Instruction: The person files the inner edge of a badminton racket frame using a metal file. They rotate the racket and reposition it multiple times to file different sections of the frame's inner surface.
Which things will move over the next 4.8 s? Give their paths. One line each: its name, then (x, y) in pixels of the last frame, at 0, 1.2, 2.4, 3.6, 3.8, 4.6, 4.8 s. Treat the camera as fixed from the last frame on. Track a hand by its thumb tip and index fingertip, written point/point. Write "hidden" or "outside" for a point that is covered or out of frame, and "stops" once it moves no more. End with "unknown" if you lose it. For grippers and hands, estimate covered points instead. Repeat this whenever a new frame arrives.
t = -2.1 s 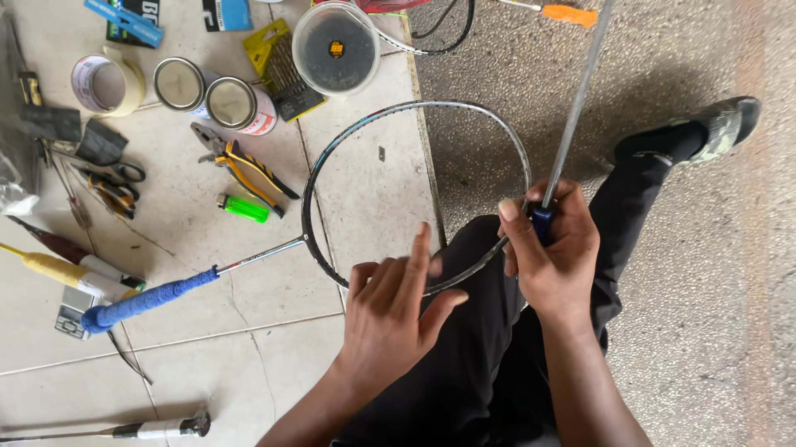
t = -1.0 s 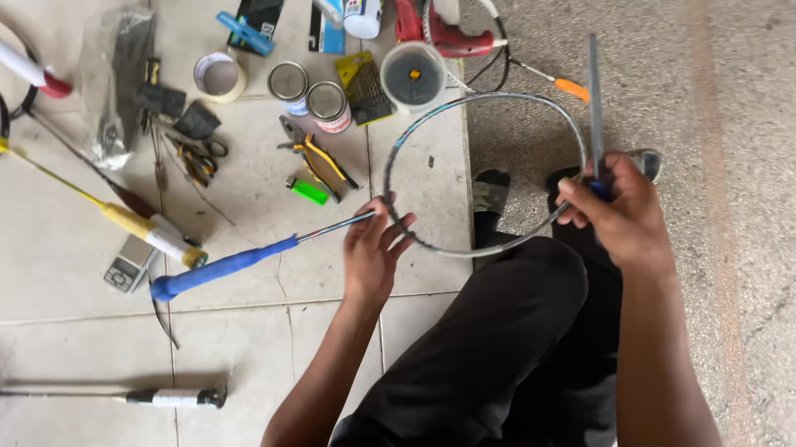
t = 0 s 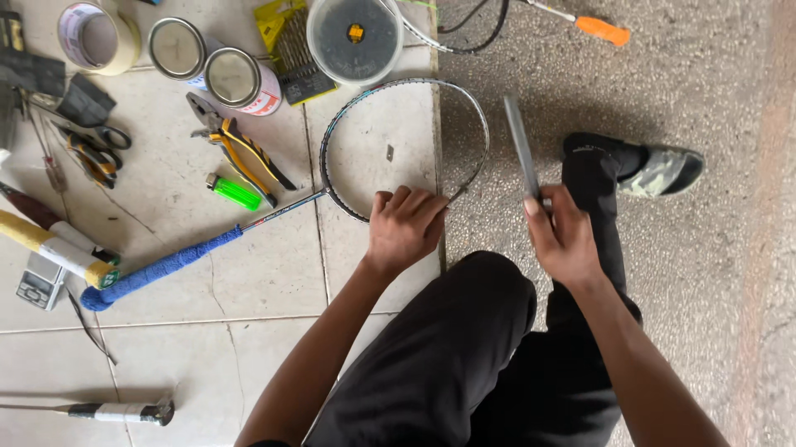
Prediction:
flat metal file with dark blue handle: (525, 168) (498, 220) (470, 170) (460, 168) (497, 211) (494, 209) (475, 193)
left hand: (442, 207)/(446, 201) (440, 193)/(447, 189) stops
right hand: (528, 203)/(528, 204) (520, 247)/(496, 226) (490, 200)/(472, 178) (483, 197)/(464, 176) (518, 240)/(501, 218) (507, 233)/(495, 212) (492, 219)/(481, 200)

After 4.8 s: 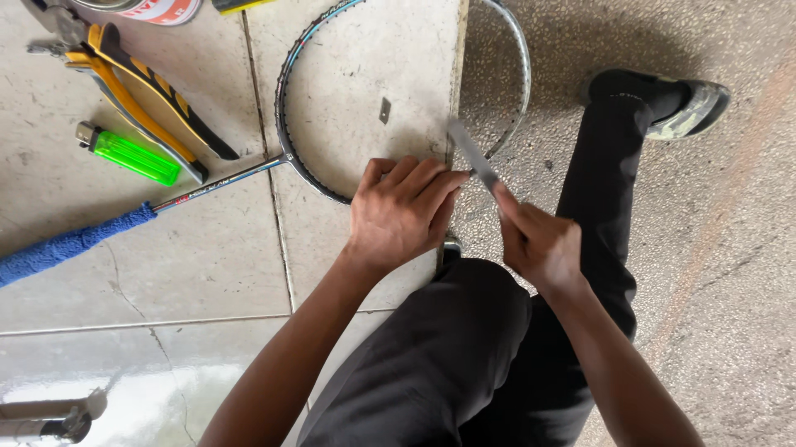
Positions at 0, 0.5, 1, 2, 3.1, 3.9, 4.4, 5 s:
unstrung badminton racket with blue grip: (287, 156) (285, 191) (257, 196) (259, 173) (264, 194) (302, 210) (296, 212) (253, 177)
flat metal file with dark blue handle: (486, 175) (589, 53) (621, 88) (516, 177) (497, 174) (503, 181) (496, 110) (494, 107)
left hand: (454, 182)/(462, 178) (312, 249)/(275, 213) (260, 176)/(240, 124) (269, 171)/(255, 116) (274, 179)/(257, 131) (323, 210)/(327, 173) (314, 207)/(314, 171) (261, 152)/(245, 94)
right hand: (504, 210)/(494, 187) (524, 122)/(531, 107) (585, 158)/(631, 98) (532, 217)/(528, 190) (519, 209)/(496, 185) (519, 220)/(511, 195) (515, 167)/(499, 140) (512, 163)/(496, 139)

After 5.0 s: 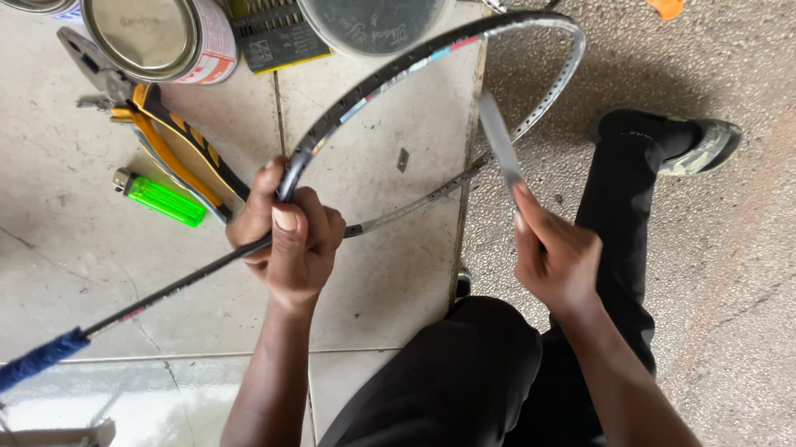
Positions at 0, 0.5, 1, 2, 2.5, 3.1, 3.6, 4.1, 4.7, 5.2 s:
unstrung badminton racket with blue grip: (279, 236) (257, 202) (285, 231) (345, 317) (325, 293) (338, 314) (358, 351) (372, 363) (386, 360) (399, 350)
flat metal file with dark blue handle: (507, 163) (480, 126) (464, 130) (490, 146) (461, 131) (460, 124) (502, 217) (477, 113) (522, 108) (521, 208)
left hand: (287, 211)/(276, 161) (257, 165)/(246, 112) (297, 211)/(290, 166) (384, 317)/(406, 302) (358, 302)/(379, 279) (379, 336)/(406, 318) (415, 368)/(441, 372) (418, 389)/(460, 385) (425, 387)/(469, 387) (450, 373)/(488, 376)
right hand: (524, 216)/(508, 193) (504, 179)/(485, 149) (495, 180)/(471, 150) (512, 206)/(493, 178) (488, 180)/(464, 156) (481, 178)/(470, 149) (519, 255)/(511, 231) (491, 171)/(487, 141) (491, 156)/(519, 148) (535, 261)/(533, 222)

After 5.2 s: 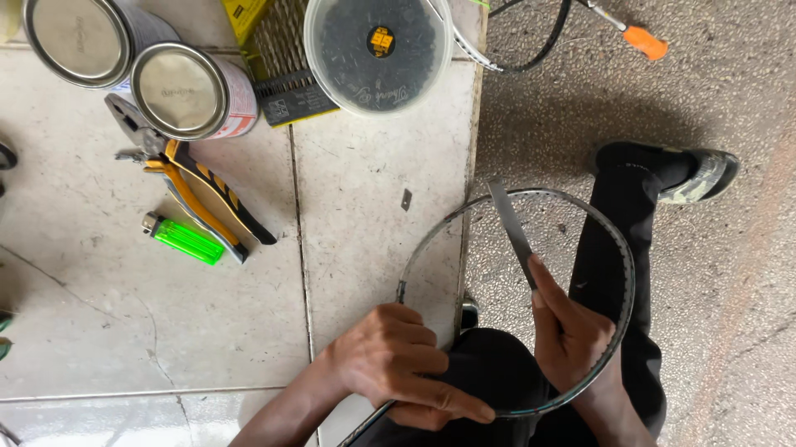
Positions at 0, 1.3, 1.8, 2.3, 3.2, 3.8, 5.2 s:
unstrung badminton racket with blue grip: (407, 387) (415, 385) (409, 375) (419, 382) (428, 379) (429, 381) (394, 335)
flat metal file with dark blue handle: (521, 246) (536, 233) (514, 243) (534, 219) (541, 271) (524, 176) (537, 257)
left hand: (457, 411)/(494, 414) (462, 412)/(500, 411) (448, 407)/(487, 412) (470, 404)/(502, 412) (465, 414)/(507, 412) (460, 424)/(502, 408) (428, 354)/(448, 340)
right hand: (537, 297)/(533, 260) (542, 290)/(547, 251) (525, 287)/(525, 260) (537, 271)/(546, 238) (557, 317)/(558, 285) (528, 226)/(542, 193) (554, 297)/(551, 271)

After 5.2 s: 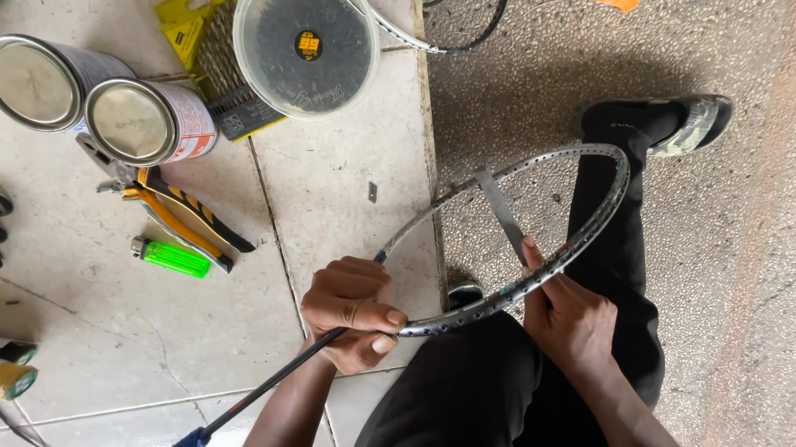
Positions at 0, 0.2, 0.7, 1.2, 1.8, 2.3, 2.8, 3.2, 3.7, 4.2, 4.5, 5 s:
unstrung badminton racket with blue grip: (354, 323) (356, 320) (294, 278) (268, 325) (224, 351) (430, 130) (755, 211) (690, 232) (670, 274) (641, 286) (604, 262) (586, 268)
flat metal file with dark blue handle: (512, 231) (503, 230) (536, 199) (655, 150) (579, 215) (706, 315) outside (742, 223) (676, 255) (608, 352) (625, 171) (561, 109)
left hand: (389, 337)/(407, 321) (391, 338)/(410, 324) (301, 277)/(306, 271) (250, 288)/(251, 260) (183, 283)/(166, 259) outside (583, 368)/(569, 282) (495, 363)/(467, 376) (482, 349)/(431, 366) (485, 362)/(430, 382) (443, 304)/(421, 327) (432, 169)/(428, 163)
right hand: (535, 267)/(527, 243) (522, 269)/(520, 240) (539, 232)/(534, 200) (543, 238)/(588, 241) (541, 297)/(530, 268) (620, 400)/(601, 344) (670, 264)/(651, 279) (637, 250)/(620, 271) (687, 311)/(595, 256) (592, 427)/(644, 350) (581, 247)/(599, 211) (532, 146)/(569, 173)

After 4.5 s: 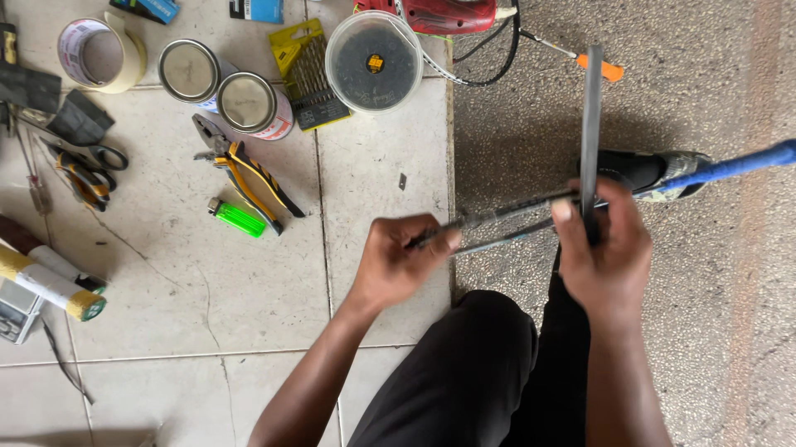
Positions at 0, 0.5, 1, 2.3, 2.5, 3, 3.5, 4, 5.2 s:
unstrung badminton racket with blue grip: (575, 214) (571, 253) (565, 244) (566, 256) (562, 261) (561, 280) (555, 267) (559, 271) (553, 267)
flat metal file with dark blue handle: (590, 155) (552, 133) (544, 130) (518, 215) (515, 221) (493, 220) (480, 225) (479, 161) (476, 176)
left hand: (457, 237)/(438, 261) (452, 163)/(449, 159) (453, 160)/(459, 155) (445, 175)/(452, 171) (441, 179)/(451, 175) (446, 187)/(465, 178) (439, 187)/(465, 177) stops
right hand: (560, 208)/(575, 190) (530, 160)/(559, 184) (521, 155)/(548, 180) (515, 255)/(525, 224) (508, 271)/(512, 232) (495, 264)/(494, 227) (486, 267)/(480, 230) (480, 205)/(478, 171) (475, 219)/(469, 185)

